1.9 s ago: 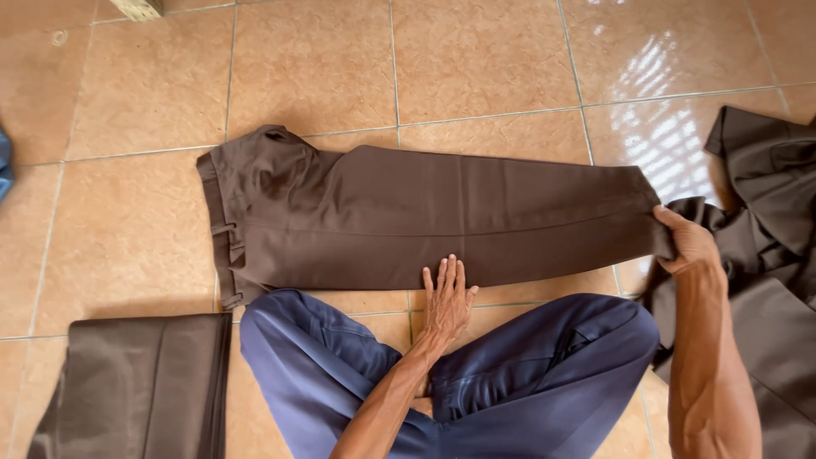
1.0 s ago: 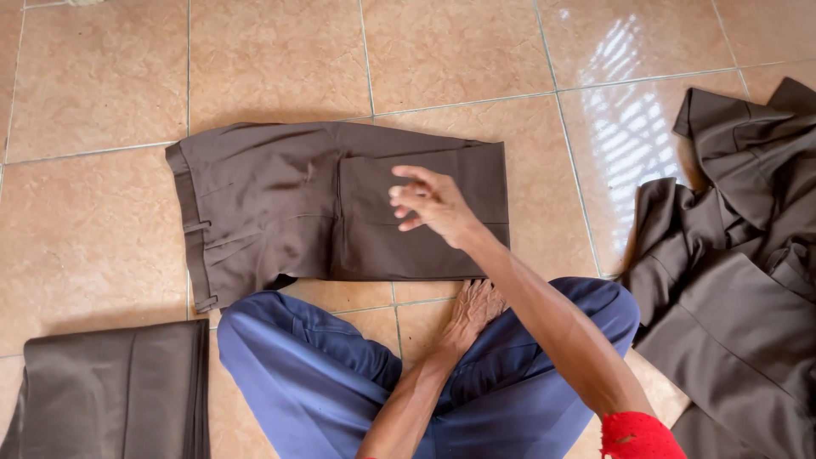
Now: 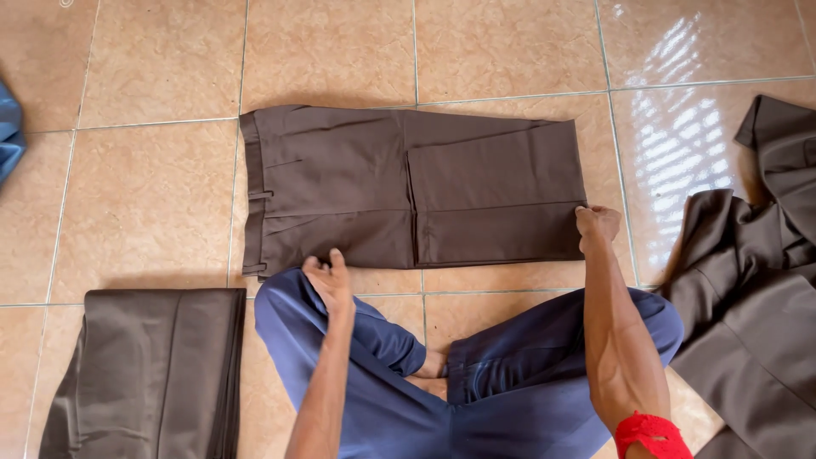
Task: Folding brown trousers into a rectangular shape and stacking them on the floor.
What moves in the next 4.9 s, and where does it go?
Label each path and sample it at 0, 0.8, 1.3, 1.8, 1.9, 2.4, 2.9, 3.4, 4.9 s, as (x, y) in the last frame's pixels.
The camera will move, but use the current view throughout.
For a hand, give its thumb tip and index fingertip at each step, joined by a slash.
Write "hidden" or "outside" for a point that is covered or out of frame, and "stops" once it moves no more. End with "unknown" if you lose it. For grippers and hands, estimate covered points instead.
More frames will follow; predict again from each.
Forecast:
left hand: (338, 251)/(319, 263) (279, 252)/(239, 268) (245, 243)/(232, 255) (242, 249)/(228, 259) (244, 249)/(231, 254) (373, 220)/(357, 194) (441, 230)/(430, 199) stops
right hand: (578, 207)/(585, 210) (583, 208)/(595, 214) (588, 208)/(599, 212) (589, 208)/(600, 211) (590, 208)/(599, 210) (589, 205)/(603, 208) (540, 175)/(558, 154) (561, 127)/(590, 111) (499, 169)/(525, 137)

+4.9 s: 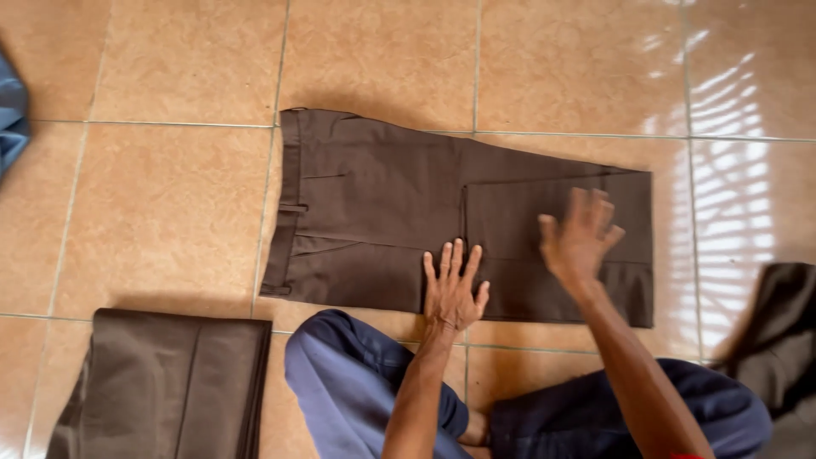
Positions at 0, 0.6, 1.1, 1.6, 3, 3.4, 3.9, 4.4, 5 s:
brown trousers: (459, 223) (457, 228) (479, 239) (416, 218) (466, 216) (462, 215) (471, 223) stops
left hand: (485, 284)/(478, 247) (485, 324)/(480, 296) (502, 313)/(495, 286) (503, 297)/(494, 289) (379, 270)/(375, 270) (375, 281)/(369, 275) (376, 285)/(363, 260) (507, 294)/(498, 265) (517, 295)/(507, 261)
right hand: (547, 221)/(581, 192) (625, 257)/(636, 253) (642, 231)/(639, 197) (393, 253)/(397, 220) (544, 278)/(552, 279) (539, 282)/(548, 280) (540, 297)/(548, 294) (525, 267)/(545, 242) (547, 178)/(575, 160)

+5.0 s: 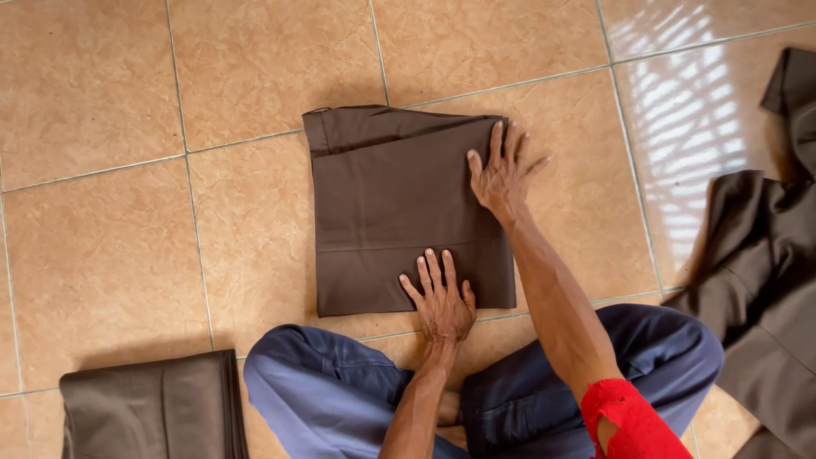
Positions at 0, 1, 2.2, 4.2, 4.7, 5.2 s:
brown trousers: (411, 210) (412, 196) (437, 347) outside stops
left hand: (465, 282)/(446, 251) (416, 276)/(395, 256) (376, 405)/(383, 385) outside (458, 372)/(451, 363) (451, 357)/(446, 348)
right hand: (473, 152)/(499, 125) (487, 254)/(519, 234) (592, 283)/(592, 287) (425, 343)/(420, 341) (633, 415)/(622, 399) outside

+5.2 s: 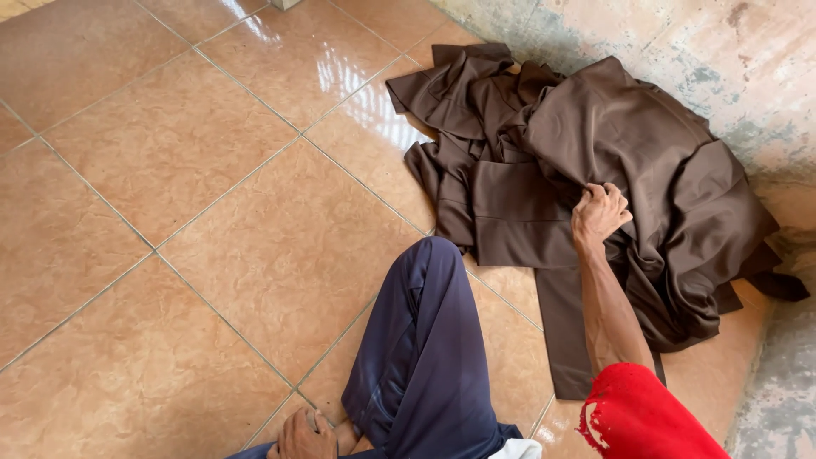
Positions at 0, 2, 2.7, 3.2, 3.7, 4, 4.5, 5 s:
brown trousers: (650, 185) (292, 313) (281, 351) (289, 364) (223, 331) (233, 356) (268, 335) (245, 351)
right hand: (586, 191)/(588, 183) (353, 254)/(346, 227) (378, 277)/(373, 260) (364, 398)/(391, 395) (389, 260)/(390, 260) (310, 321)/(295, 294) (274, 349)/(274, 344) (210, 441)/(187, 377)

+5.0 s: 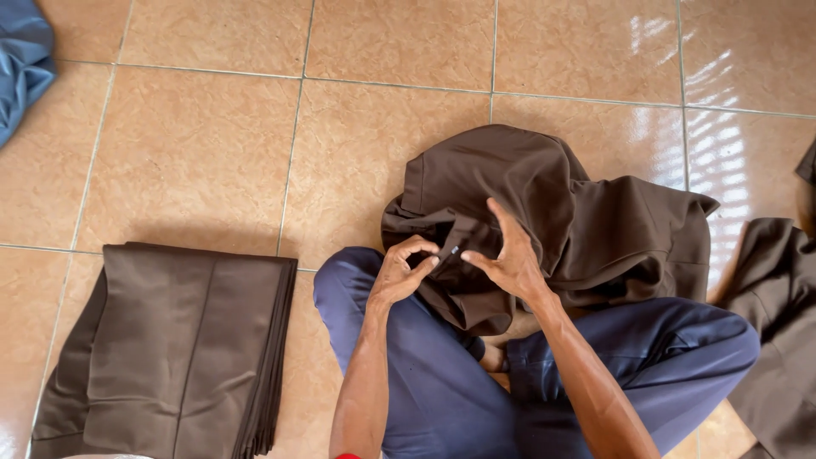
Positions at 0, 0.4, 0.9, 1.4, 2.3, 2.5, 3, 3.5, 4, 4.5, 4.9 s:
left hand: (438, 259)/(441, 250) (396, 223)/(394, 211) (409, 224)/(418, 226) (403, 154)/(392, 169) (413, 238)/(410, 211) (416, 229)/(412, 209) (413, 226)/(410, 208) (408, 220)/(408, 207) (402, 218)/(402, 206) stops
right hand: (466, 257)/(492, 202) (465, 284)/(473, 285) (458, 296)/(465, 271) (453, 294)/(461, 271) (448, 298)/(456, 273) (449, 298)/(457, 271) (446, 297)/(452, 270) (443, 295)/(450, 269) (439, 296)/(445, 268) stops

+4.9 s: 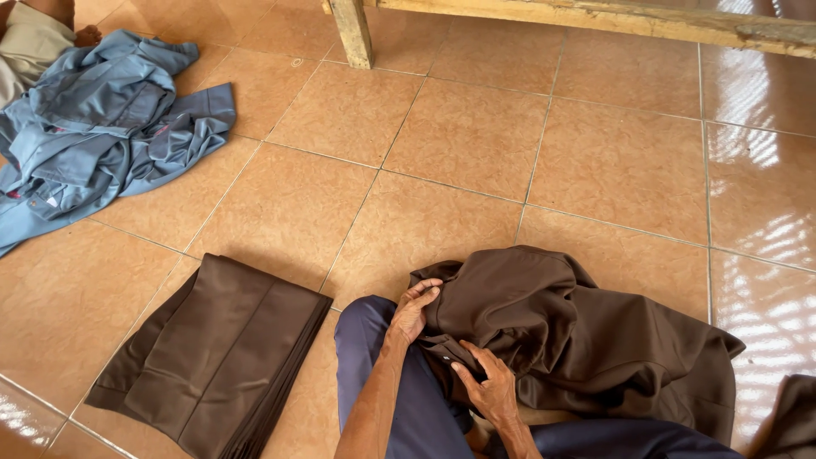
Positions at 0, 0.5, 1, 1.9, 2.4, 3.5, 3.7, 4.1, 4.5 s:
brown trousers: (561, 338) (562, 336) (562, 338) (561, 332) (566, 334) (586, 338) (597, 342) stops
left hand: (437, 292)/(440, 282) (438, 292)/(440, 280) (452, 292)/(453, 277) (454, 285)/(452, 260) (457, 303)/(468, 272) (488, 257)/(488, 244) (512, 269)/(512, 258) (548, 289)/(559, 283) (536, 280)/(550, 276)
right hand: (454, 368)/(462, 344) (453, 367)/(462, 343) (451, 364)/(462, 341) (474, 348)/(475, 341) (465, 353)/(470, 337) (529, 334)/(530, 317) (536, 329)/(535, 322) (556, 312)/(574, 296) (544, 313)/(562, 302)

